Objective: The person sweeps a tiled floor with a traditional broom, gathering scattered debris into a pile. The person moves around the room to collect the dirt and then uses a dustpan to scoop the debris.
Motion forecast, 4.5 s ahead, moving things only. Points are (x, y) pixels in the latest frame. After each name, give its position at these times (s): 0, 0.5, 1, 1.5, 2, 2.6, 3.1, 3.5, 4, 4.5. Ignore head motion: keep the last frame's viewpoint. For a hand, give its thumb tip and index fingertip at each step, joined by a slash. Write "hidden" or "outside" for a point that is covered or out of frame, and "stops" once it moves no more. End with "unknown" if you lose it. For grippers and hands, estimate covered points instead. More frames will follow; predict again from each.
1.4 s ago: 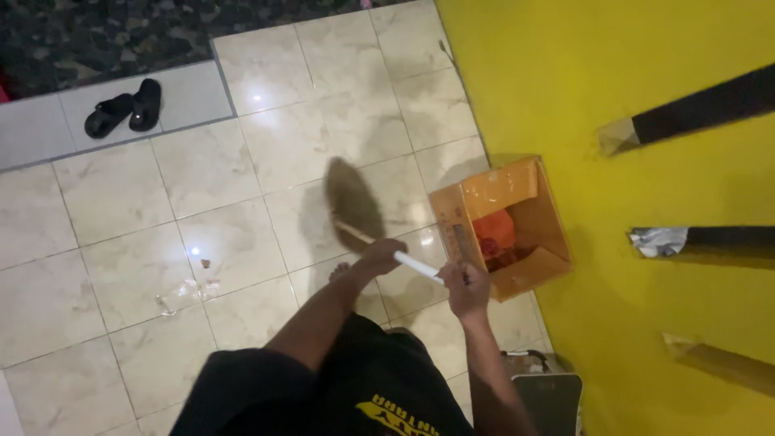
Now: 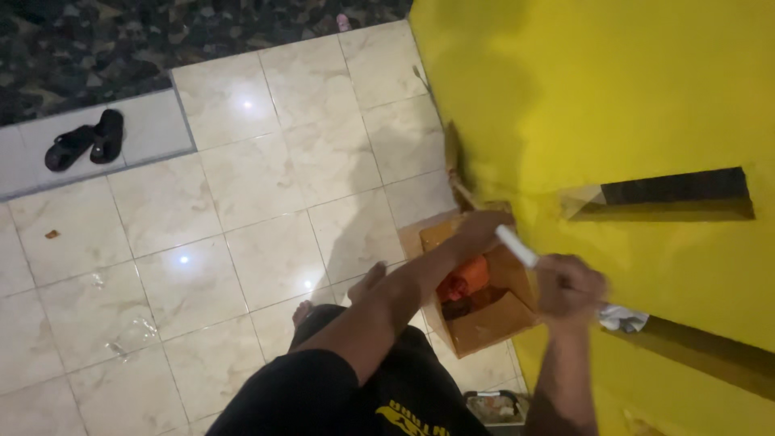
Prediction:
straw broom with white pipe handle: (482, 218) (373, 231) (481, 163) (397, 114) (407, 61) (354, 77) (297, 56) outside outside outside
left hand: (503, 238)/(512, 224) (419, 245)/(413, 241) (517, 195)/(522, 187) (433, 149)/(430, 145) (462, 102)/(463, 96) (396, 108)/(393, 106) (355, 77)/(349, 78) outside outside outside
right hand: (550, 257)/(545, 268) (516, 227)/(512, 246) (731, 198)/(704, 225) (487, 101)/(486, 123) outside (420, 51)/(423, 72) outside outside outside outside

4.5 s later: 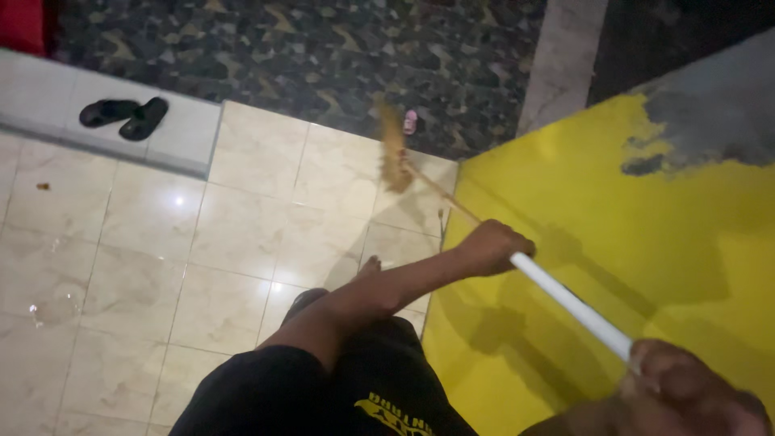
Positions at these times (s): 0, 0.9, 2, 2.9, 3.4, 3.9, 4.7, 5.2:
straw broom with white pipe handle: (472, 218) (174, 294) (76, 361) outside outside outside outside outside
left hand: (520, 264)/(523, 258) (242, 279)/(242, 271) (138, 300)/(127, 294) outside (47, 169)/(49, 171) outside/(4, 208) outside outside
right hand: (637, 330)/(624, 338) (224, 278)/(234, 293) outside/(4, 331) outside outside outside outside outside

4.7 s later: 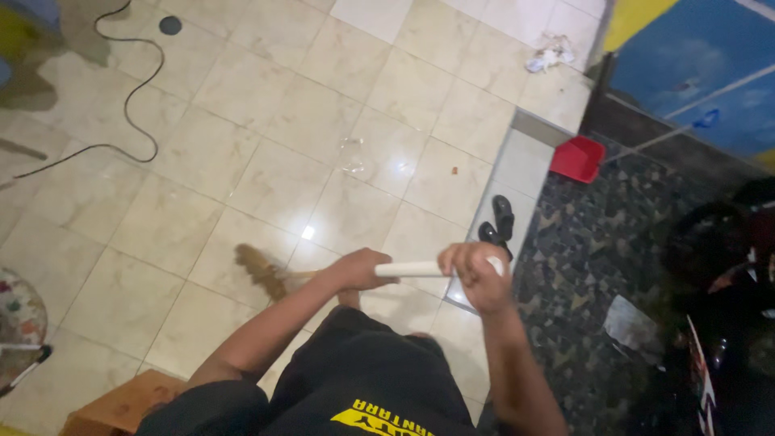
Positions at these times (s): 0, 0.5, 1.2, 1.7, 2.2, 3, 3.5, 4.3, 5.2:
straw broom with white pipe handle: (345, 272) (297, 236) (465, 123) (516, 100) (491, 178) (574, 92) (522, 41) (374, 56) outside
left hand: (396, 283)/(387, 274) (326, 241)/(323, 233) (484, 149)/(475, 148) (540, 138)/(541, 126) (503, 196)/(498, 189) (556, 138)/(561, 124) (542, 99)/(547, 87) (391, 93)/(395, 84) outside
right hand: (478, 256)/(476, 279) (354, 235)/(354, 241) (512, 142)/(515, 146) (699, 111)/(684, 123) (592, 127)/(588, 139) (602, 138)/(610, 133) (706, 50)/(718, 51) (440, 38)/(435, 42) outside

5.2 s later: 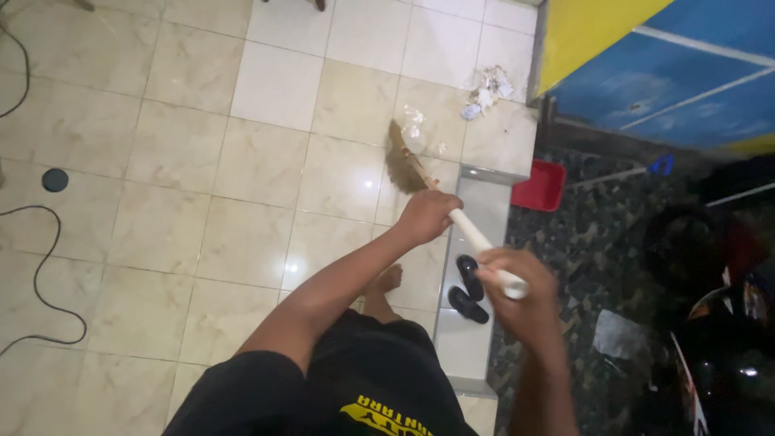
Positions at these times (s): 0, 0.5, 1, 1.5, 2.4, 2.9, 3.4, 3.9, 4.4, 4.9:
straw broom with white pipe handle: (434, 191) (452, 218) (515, 196) (548, 110) (504, 71) (535, 71) (534, 85) (553, 85) (547, 94) (565, 80)
long black plank: (545, 121) (545, 121) (545, 121) (545, 121) (545, 121) (545, 121) (545, 121) (563, 115) (599, 119) (652, 108)
left hand: (453, 219)/(459, 209) (483, 238)/(483, 225) (508, 218)/(514, 207) (558, 167)/(568, 157) (517, 78)/(507, 72) (560, 78)/(553, 70) (550, 97)/(552, 82) (564, 96)/(571, 79) (562, 106)/(566, 94) (573, 89)/(583, 74)
right hand: (479, 271)/(489, 265) (590, 223)/(595, 223) (563, 228)/(568, 227) (641, 203)/(657, 199) (761, 6)/outside (562, 90)/(559, 96) (534, 96)/(535, 101) (576, 99)/(585, 97) (640, 105)/(645, 100) (684, 109)/(694, 106)

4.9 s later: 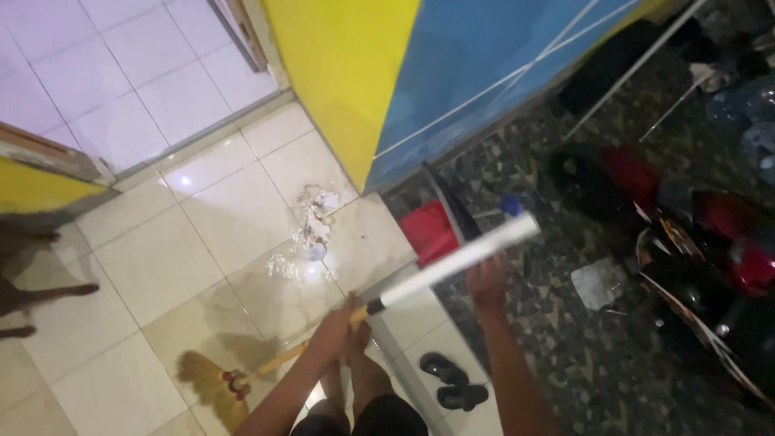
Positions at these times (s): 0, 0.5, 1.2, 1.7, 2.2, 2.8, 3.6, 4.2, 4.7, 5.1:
straw broom with white pipe handle: (341, 325) (351, 367) outside (433, 428) (458, 415) (521, 412) (588, 345) (645, 345) (711, 388) (733, 384)
long black plank: (453, 208) (415, 292) (499, 239) (512, 263) (522, 294) (559, 315) (668, 310) (648, 431) outside outside
left hand: (356, 326)/(355, 294) (388, 372)/(387, 358) outside/(465, 430) outside/(455, 430) (483, 423)/(467, 424) (544, 420)/(538, 410) (612, 360)/(615, 345) (663, 360)/(665, 354) (726, 410)/(718, 402) (747, 402)/(742, 401)
right hand: (473, 258)/(479, 247) outside outside/(489, 425) outside outside outside (623, 431)/(627, 414) (619, 432)/(610, 424) outside outside

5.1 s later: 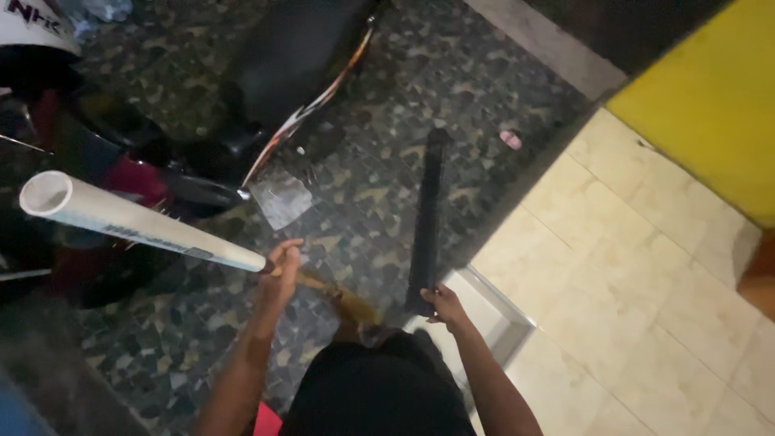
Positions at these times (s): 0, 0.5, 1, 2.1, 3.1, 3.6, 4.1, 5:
straw broom with white pipe handle: (276, 269) (270, 219) (277, 202) (278, 199) (279, 382) outside outside outside
long black plank: (427, 220) (320, 137) (239, 131) (216, 112) hidden hidden hidden hidden
left hand: (295, 250)/(300, 243) (278, 202)/(281, 197) (283, 182)/(277, 175) (269, 176)/(273, 176) (280, 349)/(268, 359) outside outside outside
right hand: (422, 290)/(424, 289) (359, 205)/(363, 200) (297, 160)/(297, 157) (260, 148)/(264, 138) (237, 403)/(234, 405) outside outside outside

